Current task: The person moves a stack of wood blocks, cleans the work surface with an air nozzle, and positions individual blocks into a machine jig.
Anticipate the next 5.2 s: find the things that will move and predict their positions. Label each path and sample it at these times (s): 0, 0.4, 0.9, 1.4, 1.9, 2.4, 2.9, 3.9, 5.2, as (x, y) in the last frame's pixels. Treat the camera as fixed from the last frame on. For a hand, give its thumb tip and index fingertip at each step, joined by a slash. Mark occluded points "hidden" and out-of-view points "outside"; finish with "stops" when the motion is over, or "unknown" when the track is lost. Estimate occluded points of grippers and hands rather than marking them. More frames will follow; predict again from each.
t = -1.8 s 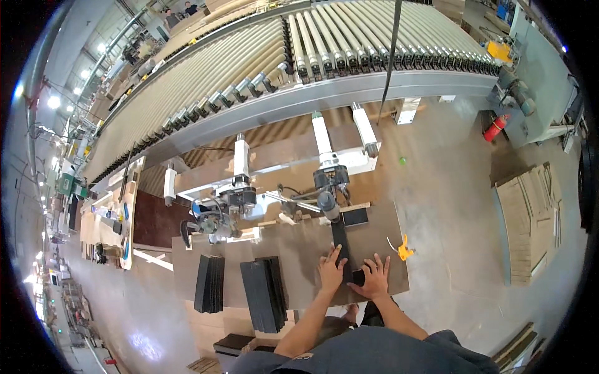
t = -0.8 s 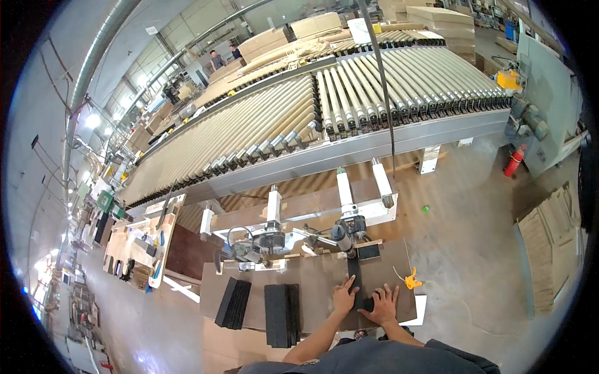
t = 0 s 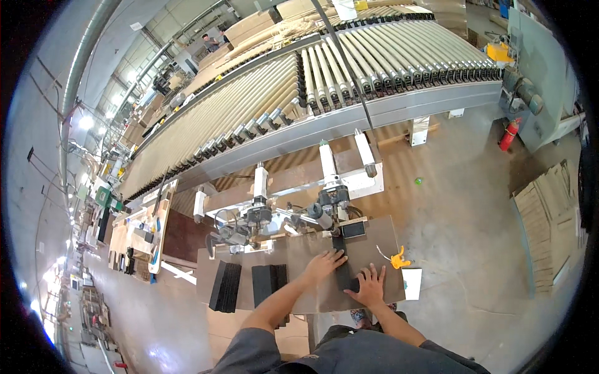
black wood block: (342, 263) (347, 265) (338, 275) (340, 256) (345, 263) (346, 264) (346, 262) (345, 260) (326, 270)
left hand: (332, 267)/(345, 256) (340, 263)/(352, 257) (326, 286)/(328, 272) (346, 263)/(333, 257) (344, 293)/(341, 277) (345, 294)/(342, 279) (345, 293)/(343, 278) (342, 288)/(342, 274) (327, 294)/(315, 276)
right hand: (344, 291)/(359, 273) (355, 296)/(364, 276) (355, 294)/(360, 276) (349, 294)/(362, 274) (347, 291)/(362, 276) (348, 293)/(362, 277) (348, 292)/(362, 276) (347, 288)/(361, 273) (354, 299)/(361, 275)

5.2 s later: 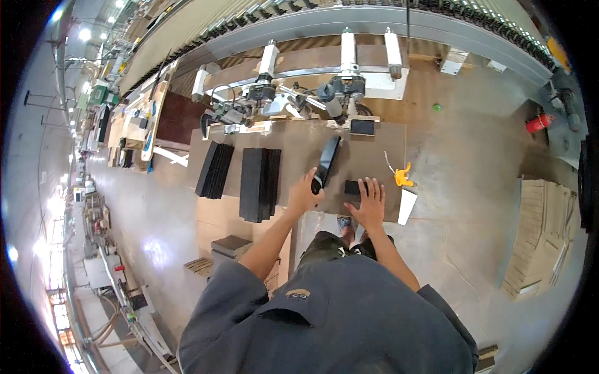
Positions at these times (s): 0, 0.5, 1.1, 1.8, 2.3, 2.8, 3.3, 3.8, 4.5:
black wood block: (326, 164) (241, 178) hidden hidden hidden hidden hidden hidden hidden
wide stack of black wood blocks: (259, 184) (259, 184) (262, 182) (266, 194) (255, 201) (265, 155) (268, 159) (254, 182) (276, 188)
left hand: (321, 191)/(313, 167) (250, 204)/(233, 186) (262, 170)/(267, 168) (264, 209)/(271, 198) (254, 216)/(272, 207) (273, 195)/(280, 185) (268, 203)/(272, 190) (246, 179)/(240, 188) (282, 176)/(269, 191)
right hand: (347, 203)/(361, 179) (354, 198)/(368, 178) (273, 166)/(278, 163) (279, 204)/(290, 198) (263, 210)/(273, 203) (282, 190)/(295, 139) (277, 204)/(293, 155) (242, 188)/(226, 189) (282, 192)/(253, 191)

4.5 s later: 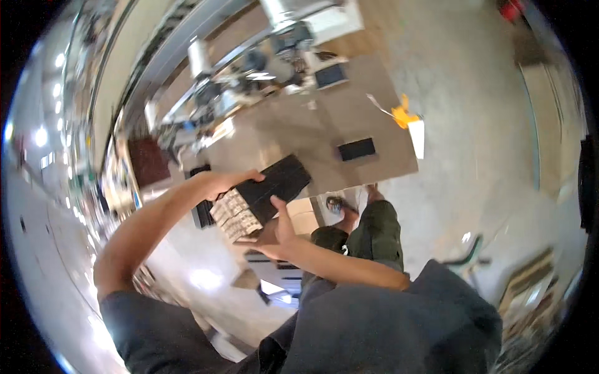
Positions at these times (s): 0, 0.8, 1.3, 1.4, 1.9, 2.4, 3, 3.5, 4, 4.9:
wide stack of black wood blocks: (262, 194) (301, 300) (298, 279) (299, 268) (294, 240) (290, 227) (269, 225) (270, 231) (271, 232) (264, 233)
left hand: (263, 176)/(260, 197) (305, 303)/(321, 287) (315, 279)/(323, 265) (315, 267)/(323, 255) (304, 238)/(308, 236) (301, 228)/(303, 226) (271, 226)/(275, 224) (289, 223)/(300, 221) (319, 224)/(325, 219) (319, 292)/(322, 288)
right hand: (271, 194)/(242, 205) (308, 298)/(321, 295) (301, 282)/(314, 277) (300, 271)/(307, 262) (296, 237)/(303, 229) (295, 226)/(301, 218) (267, 222)/(274, 219) (270, 227)/(276, 223) (262, 229)/(271, 228) (387, 222)/(393, 207)

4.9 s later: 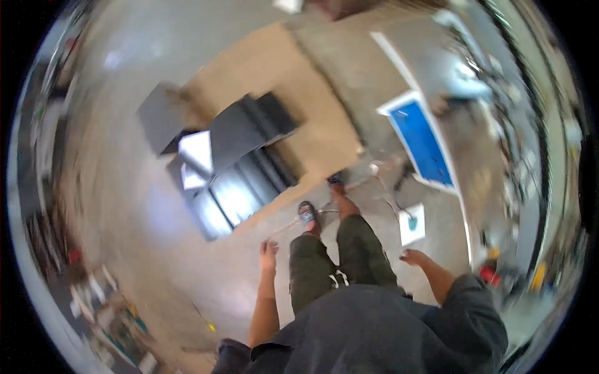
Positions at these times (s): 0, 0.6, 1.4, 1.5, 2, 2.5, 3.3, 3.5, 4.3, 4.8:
yellow air nozzle: hidden (491, 252) (457, 254) (444, 249) (435, 224) (482, 197) (486, 259) (488, 248) (466, 239) (491, 254)
left hand: (270, 241)/(271, 238) (281, 222)/(281, 222) (461, 268)/(466, 247) (449, 252)/(448, 238) (436, 222)/(414, 226) (484, 198)/(465, 206) (428, 252)/(431, 239) (423, 242)/(424, 228) (434, 208)/(433, 197) (419, 198)/(417, 188)
right hand: (397, 258)/(403, 254) (470, 245)/(475, 253) (476, 244)/(468, 243) (463, 233)/(453, 231) (432, 243)/(427, 238) (460, 246)/(451, 240) (488, 259)/(488, 258) (489, 247)/(489, 246) (466, 231)/(453, 245) (496, 248)/(490, 252)

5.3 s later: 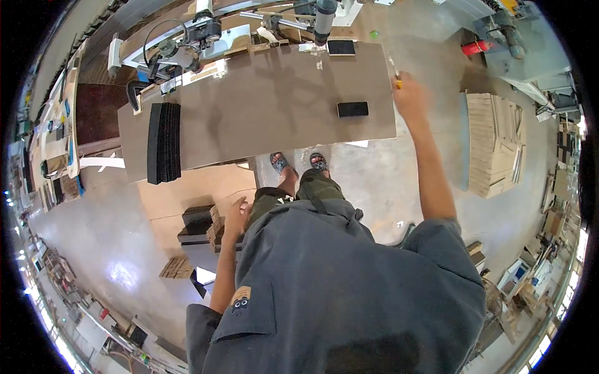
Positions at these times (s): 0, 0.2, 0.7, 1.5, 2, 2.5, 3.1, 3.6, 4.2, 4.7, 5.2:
narrow stack of black wood blocks: (164, 142) (164, 142) (164, 142) (164, 143) (217, 124) (232, 113) stops
black wood block: hidden hidden hidden hidden hidden hidden (318, 78) (319, 85) (329, 84) (329, 85) (321, 81)
left hand: (249, 205)/(244, 197) (257, 206)/(251, 199) (253, 210)/(248, 202) (147, 144)/(159, 141) (215, 128)/(225, 128) (238, 124)/(220, 116) (328, 85)/(310, 69) (322, 110)/(317, 88) (330, 111)/(328, 90) (330, 109)/(327, 88) (320, 108)/(317, 86)
right hand: (394, 78)/(401, 82) (382, 82)/(387, 81) (385, 85)/(394, 83) (229, 141)/(248, 116) (218, 126)/(237, 117) (291, 117)/(302, 104) (319, 130)/(341, 100) (323, 125)/(341, 105) (333, 124)/(347, 105) (331, 120)/(348, 103) (323, 119)/(339, 101)

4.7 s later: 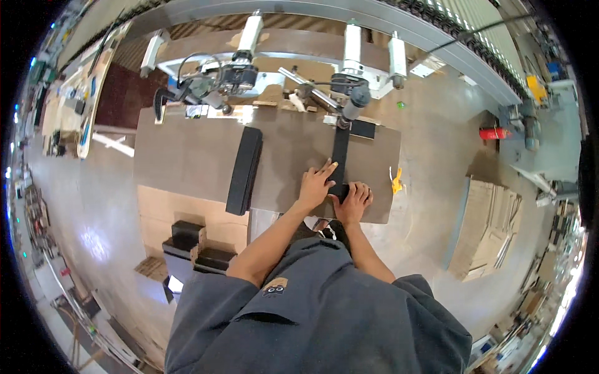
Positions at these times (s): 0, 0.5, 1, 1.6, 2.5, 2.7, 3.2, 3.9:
black wood block: (339, 160) (333, 154) (331, 160) (324, 160) (334, 158) (331, 158) (335, 161) (331, 157)
left hand: (333, 183)/(336, 163) (325, 179)/(327, 158) (326, 153)/(345, 152) (322, 149)/(329, 151) (331, 168)/(330, 150) (328, 171)/(330, 154) (334, 170)/(334, 152) (330, 165)/(333, 149)
right hand: (331, 194)/(351, 181) (325, 191)/(344, 178) (322, 201)/(347, 179) (317, 205)/(347, 177) (324, 197)/(354, 180) stops

